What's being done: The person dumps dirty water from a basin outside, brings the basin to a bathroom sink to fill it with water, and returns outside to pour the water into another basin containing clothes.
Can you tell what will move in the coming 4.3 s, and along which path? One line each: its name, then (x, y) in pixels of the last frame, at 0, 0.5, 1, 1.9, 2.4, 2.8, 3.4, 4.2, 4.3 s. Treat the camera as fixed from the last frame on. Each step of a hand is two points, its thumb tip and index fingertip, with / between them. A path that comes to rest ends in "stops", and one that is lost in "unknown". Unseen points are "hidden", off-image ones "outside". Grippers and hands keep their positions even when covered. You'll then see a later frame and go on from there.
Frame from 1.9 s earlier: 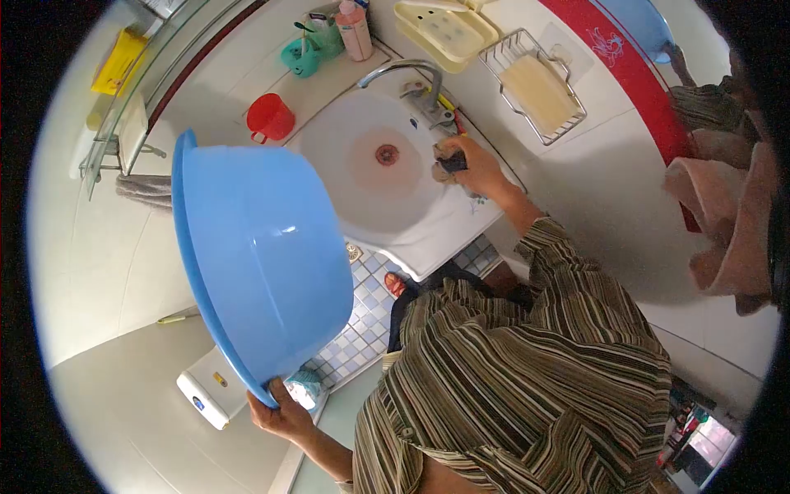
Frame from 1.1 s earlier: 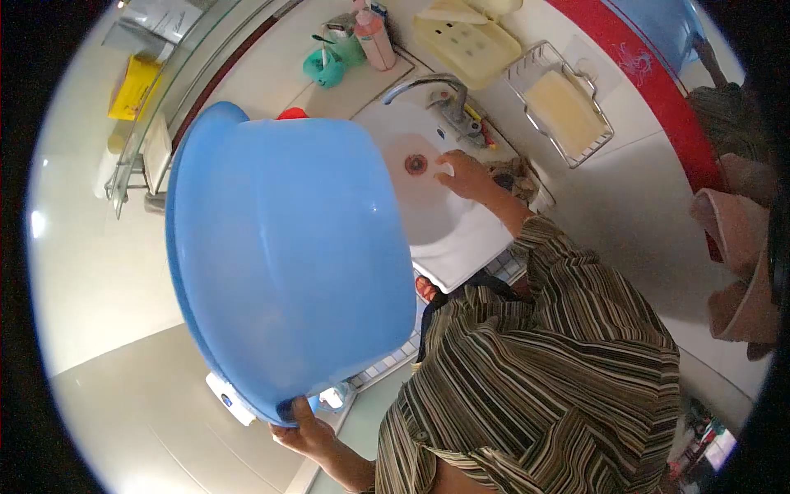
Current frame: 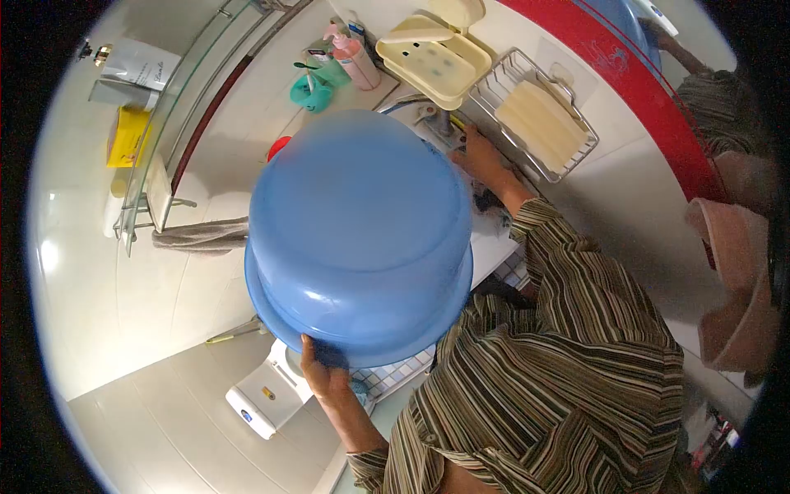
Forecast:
blue plastic basin: (358, 241) (354, 242) (345, 243) (340, 246) (340, 244) (340, 241) (338, 246) (329, 256) (325, 260)
left hand: (301, 337)/(310, 321) (291, 328)/(301, 314) (282, 326)/(290, 313) (266, 332)/(274, 321) (264, 333)/(275, 321) (260, 325)/(271, 315) (263, 309)/(266, 301) (249, 327)/(253, 317) (249, 320)/(255, 311)
right hand: (452, 153)/(467, 131) (453, 162)/(467, 134) (466, 156)/(462, 140) (403, 179)/(401, 178) (389, 148)/(390, 138) (378, 120)/(383, 117) (328, 208)/(314, 163) (359, 191)/(357, 159) (329, 240)/(301, 196)

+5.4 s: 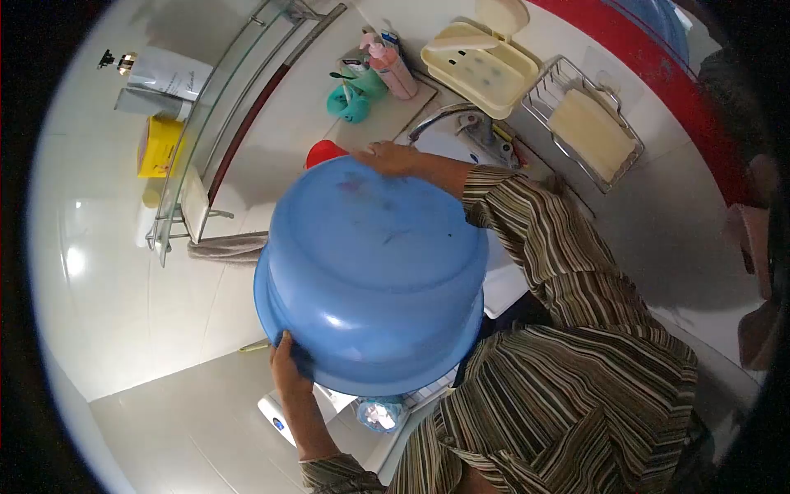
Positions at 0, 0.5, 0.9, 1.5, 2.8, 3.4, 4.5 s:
blue plastic basin: (372, 272) (373, 272) (375, 272) (372, 283) (346, 271) (361, 259) (363, 324)
left hand: (285, 332)/(292, 323) (288, 332)/(293, 324) (287, 333)/(293, 324) (287, 333)/(295, 323) (288, 349)/(292, 339) (305, 347)/(312, 335) (299, 344)/(300, 334)
right hand: (357, 161)/(367, 152) (304, 230)/(295, 212) (394, 174)/(392, 170) (326, 247)/(320, 210) (377, 264)/(364, 216) (417, 159)/(411, 157) (307, 328)/(285, 304)

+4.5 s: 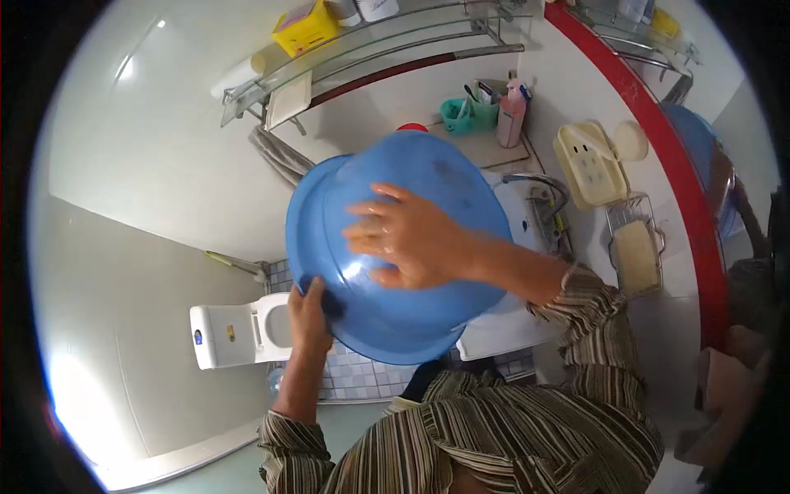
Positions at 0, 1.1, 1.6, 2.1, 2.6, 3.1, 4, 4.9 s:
blue plastic basin: (389, 296) (416, 254) (452, 241) (415, 246) (407, 253) (397, 259) (419, 258) (376, 167)
left hand: (320, 279)/(323, 272) (324, 288)/(326, 282) (342, 296)/(356, 289) (319, 300)/(341, 290) (316, 305)/(324, 294) (294, 308)/(301, 297) (309, 265)/(319, 260) (281, 308)/(237, 269)
right hand: (372, 268)/(361, 236) (524, 240)/(513, 231) (433, 301)/(461, 256) (519, 231)/(511, 222) (465, 172)/(467, 182) (496, 198)/(486, 197) (513, 208)/(500, 221) (511, 240)/(502, 254)

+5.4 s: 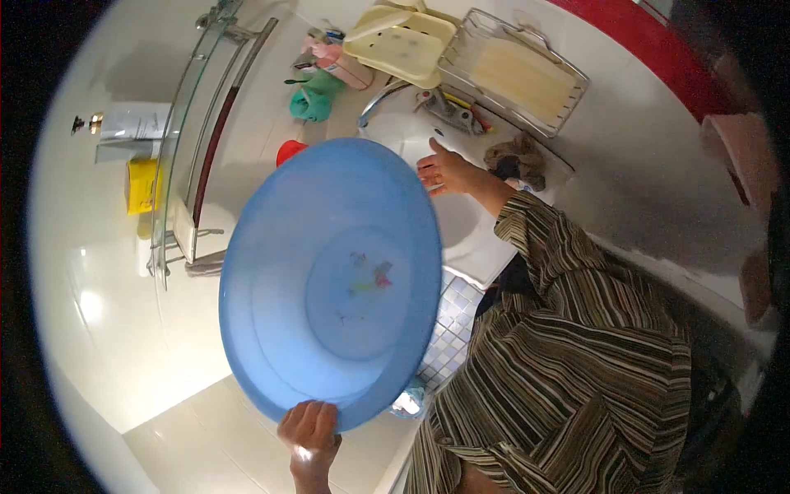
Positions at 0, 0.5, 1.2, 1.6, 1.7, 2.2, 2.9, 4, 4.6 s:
blue plastic basin: (333, 282) (359, 248) (362, 237) (365, 237) (364, 237) (358, 242) (352, 252) stops
left hand: (324, 417)/(324, 413) (347, 350)/(347, 345) (322, 337)/(308, 326) (323, 341)/(309, 330) (323, 342)/(309, 331) (321, 341)/(305, 330) (322, 331)/(288, 319) (318, 312)/(295, 311) (318, 312)/(295, 310)
right hand: (431, 140)/(417, 167) (421, 152)/(419, 140) (444, 133)/(451, 129) (468, 130)/(472, 117) (472, 126)/(470, 113) (461, 121)/(462, 114) (423, 145)/(409, 114) (413, 155)/(412, 112) (413, 153)/(411, 112)

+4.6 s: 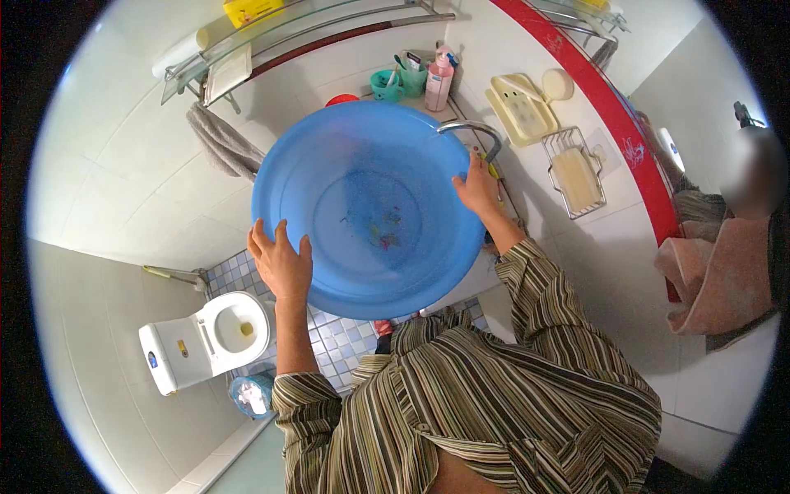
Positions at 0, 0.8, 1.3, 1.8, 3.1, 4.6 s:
blue plastic basin: (370, 211) (357, 220) (359, 215) (391, 219) (379, 202) (371, 206)
left hand: (301, 240)/(281, 223) (288, 242)/(270, 227) (294, 243)/(274, 223) (338, 253)/(321, 231) (309, 248)/(292, 231) (305, 250)/(293, 232)
right hand: (456, 178)/(477, 151) (445, 178)/(464, 151) (451, 178)/(471, 151) (489, 186)/(506, 161) (456, 181)/(475, 157) (452, 179)/(472, 154)

